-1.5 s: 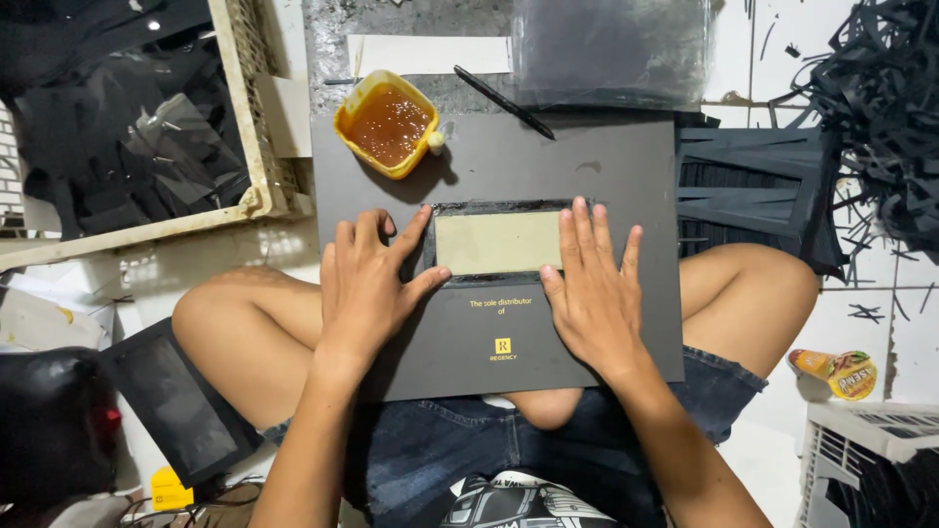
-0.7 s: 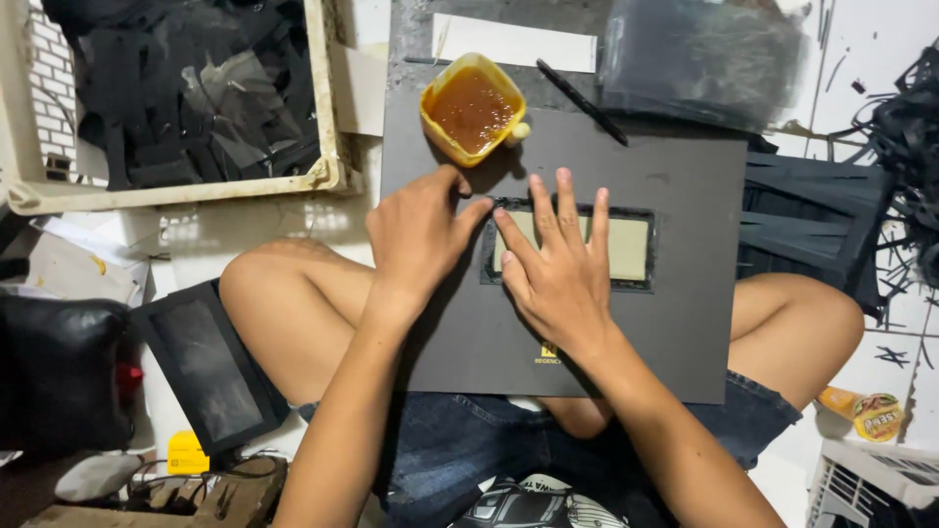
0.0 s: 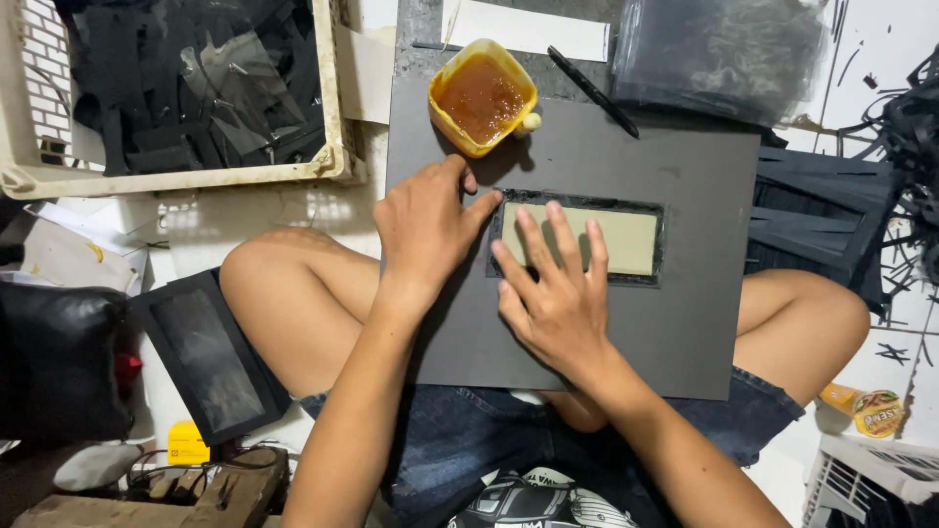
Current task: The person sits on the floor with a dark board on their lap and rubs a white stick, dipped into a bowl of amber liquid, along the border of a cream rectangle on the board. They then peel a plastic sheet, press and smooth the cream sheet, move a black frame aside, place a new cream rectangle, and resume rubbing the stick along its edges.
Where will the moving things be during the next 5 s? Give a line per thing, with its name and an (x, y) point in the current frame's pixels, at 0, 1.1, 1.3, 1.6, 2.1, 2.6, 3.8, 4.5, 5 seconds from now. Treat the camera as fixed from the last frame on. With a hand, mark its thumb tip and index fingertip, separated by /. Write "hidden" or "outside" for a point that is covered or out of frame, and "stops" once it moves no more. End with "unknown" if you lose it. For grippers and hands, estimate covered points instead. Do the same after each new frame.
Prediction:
black frame with clear plastic window: (577, 241) (583, 243) (597, 246) (631, 293) (581, 332) (571, 317) (561, 312) stops
left hand: (495, 199)/(463, 195) (503, 213)/(497, 206) (533, 249)/(531, 242) (553, 321)/(555, 312) (501, 300)/(507, 288) (494, 349)/(495, 278) (486, 343)/(485, 276) stops
right hand: (504, 280)/(491, 248) (651, 227)/(662, 208) (655, 227)/(671, 209) (699, 264)/(699, 252) (652, 299)/(649, 285) (642, 331)/(645, 285) (564, 309)/(553, 273) (599, 327)/(618, 278) (577, 373)/(566, 331)

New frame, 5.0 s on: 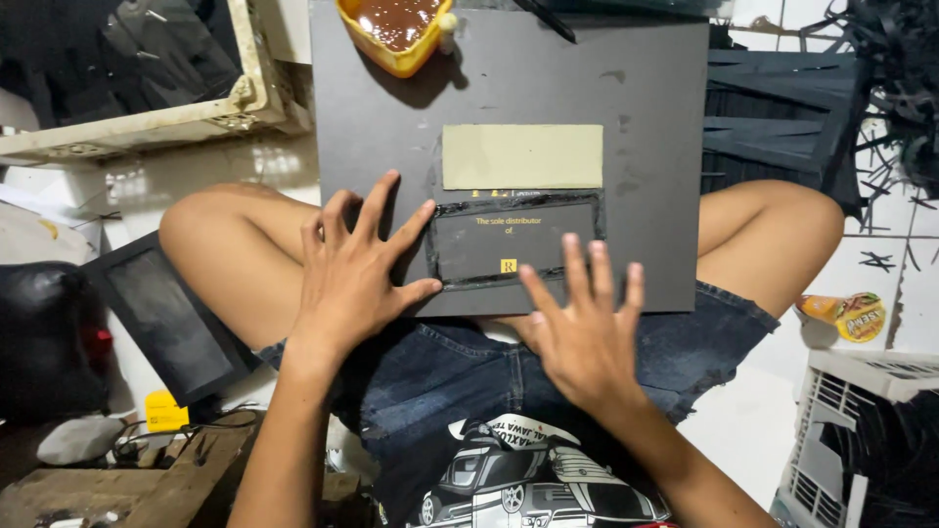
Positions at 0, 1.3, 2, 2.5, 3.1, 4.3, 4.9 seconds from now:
black frame with clear plastic window: (518, 241) (518, 241) (518, 241) (518, 241) (518, 241) (513, 271) (517, 250)
left hand: (436, 288)/(429, 208) (580, 191)/(575, 170) (587, 201)/(577, 180) (580, 156)/(581, 152) (415, 224)/(398, 207) (436, 349)/(468, 253) (410, 233)/(389, 190)
right hand: (539, 309)/(526, 268) (614, 265)/(606, 221) (619, 306)/(598, 270) (613, 304)/(610, 267) (436, 270)/(408, 246) (589, 323)/(590, 289) (634, 221)/(648, 186)

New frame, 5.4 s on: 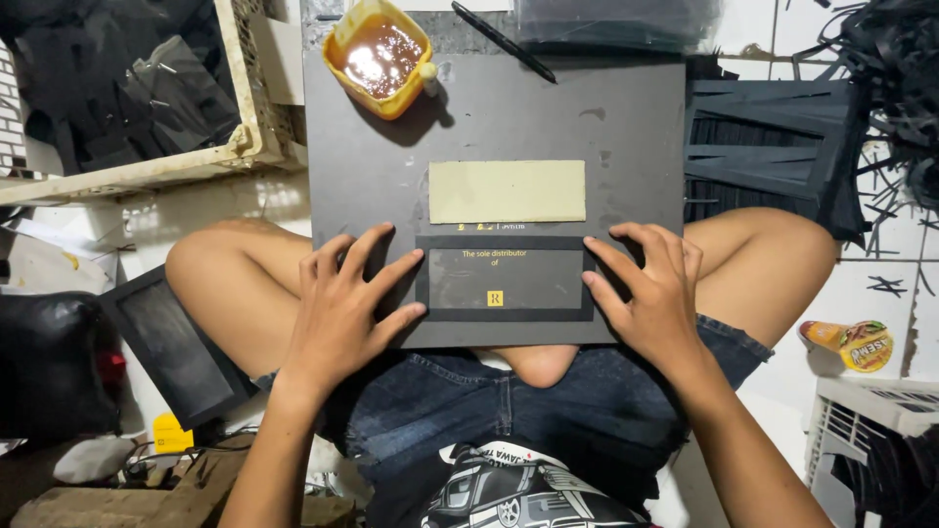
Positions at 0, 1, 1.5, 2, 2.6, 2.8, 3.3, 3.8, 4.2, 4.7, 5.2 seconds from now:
left hand: (421, 306)/(420, 254) (561, 318)/(570, 239) (561, 318)/(569, 239) (563, 319)/(569, 237) (419, 244)/(402, 231) (420, 248)/(402, 236) (415, 239)/(407, 233) (424, 226)/(399, 219) (427, 286)/(414, 222) (425, 284)/(409, 222) (586, 320)/(586, 257)
right hand: (584, 270)/(584, 241) (579, 244)/(610, 195) (575, 289)/(615, 212) (573, 309)/(601, 236) (465, 295)/(456, 250) (450, 278)/(442, 243) (564, 273)/(561, 242) (430, 317)/(417, 291) (442, 345)/(430, 303) (603, 345)/(596, 308) (598, 335)/(590, 296)

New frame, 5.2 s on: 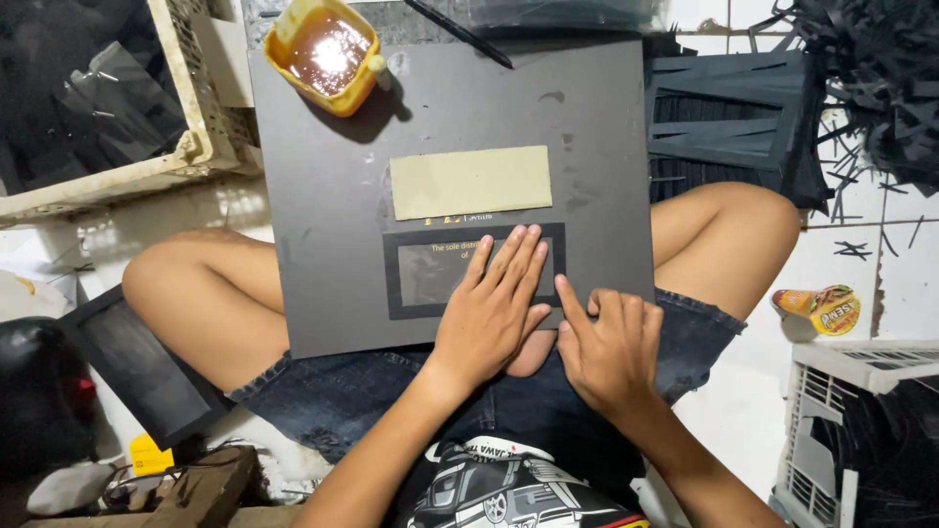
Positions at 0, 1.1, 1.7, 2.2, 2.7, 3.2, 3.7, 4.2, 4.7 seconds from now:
black frame with clear plastic window: (474, 270) (485, 271) (447, 270) (168, 323) (187, 327) (173, 329) (165, 325) (161, 318) (146, 310)
left hand: (550, 304)/(547, 241) (409, 255)/(397, 242) (327, 272)/(334, 260) (176, 406)/(157, 407) (213, 400)/(190, 414) (214, 400)/(180, 412) (233, 394)/(193, 415) (235, 382)/(192, 407) (232, 340)/(110, 368)
right hand: (564, 318)/(554, 281) (558, 257)/(575, 229) (566, 241)/(572, 187) (115, 251)/(71, 224) (138, 253)/(110, 254) (129, 260)/(98, 263) (118, 244)/(86, 252) (92, 237)/(52, 234) (87, 214)/(34, 218)

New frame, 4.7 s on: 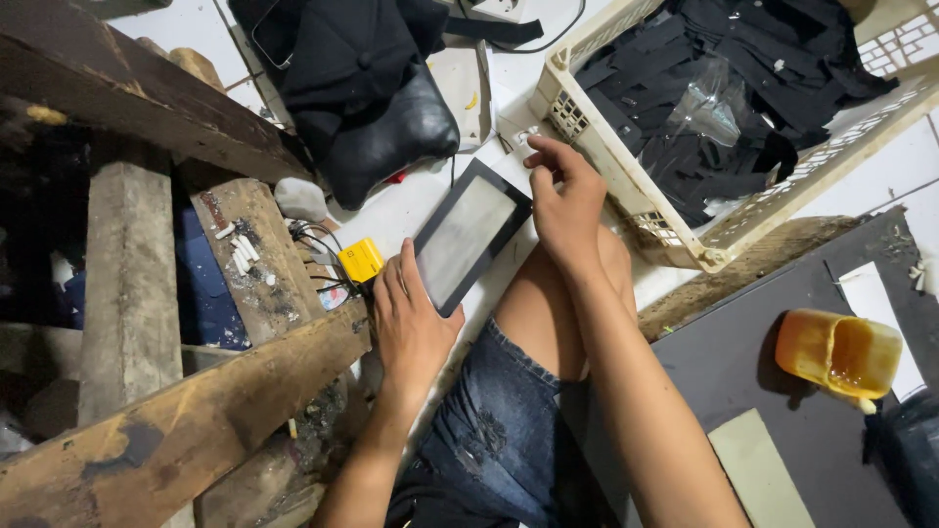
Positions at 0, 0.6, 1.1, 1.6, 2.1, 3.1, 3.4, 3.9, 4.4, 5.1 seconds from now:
dark blue-black paper frame: outside outside outside outside outside outside outside (825, 525) (814, 508) (811, 502)
left hand: (454, 305)/(408, 240) (448, 311)/(423, 289) (580, 398)/(560, 425) outside outside outside outside (753, 471)/(782, 453) (737, 461)/(782, 438) (725, 449)/(776, 458)
right hand: (543, 175)/(528, 142) (555, 195)/(558, 163) (661, 454)/(662, 428) outside outside outside outside outside outside outside

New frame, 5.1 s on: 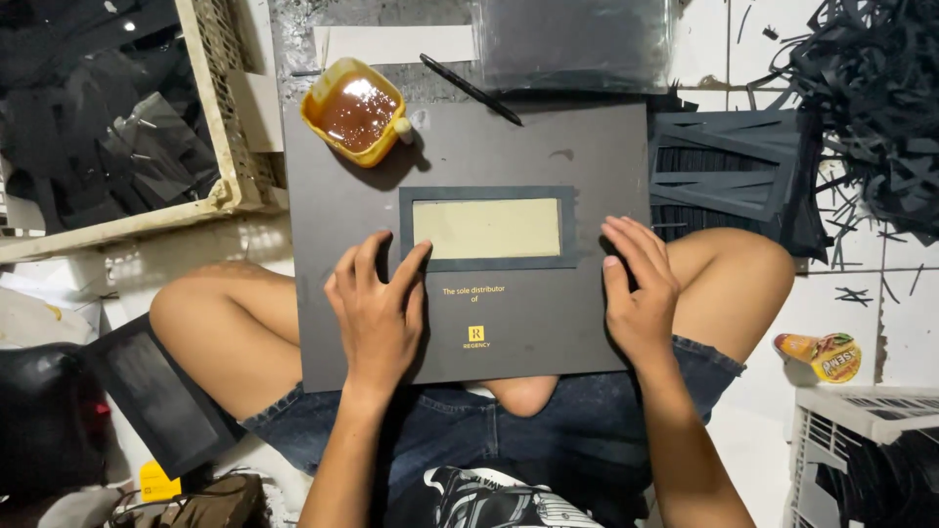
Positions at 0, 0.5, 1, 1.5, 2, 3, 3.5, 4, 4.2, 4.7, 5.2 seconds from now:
left hand: (419, 275)/(430, 244) (417, 270)/(422, 252) (417, 270)/(421, 248) (418, 266)/(418, 252) (415, 267)/(416, 253) (382, 265)/(379, 245) (381, 265)/(378, 243) (382, 266)/(377, 244) (388, 267)/(384, 245) (396, 266)/(397, 249) (404, 265)/(403, 243)
right hand: (609, 253)/(601, 225) (567, 267)/(562, 240) (568, 257)/(568, 221) (563, 254)/(569, 221) (563, 258)/(568, 216) (416, 248)/(408, 209) (404, 243)/(389, 210) (424, 297)/(408, 268) (423, 303)/(407, 271) stops

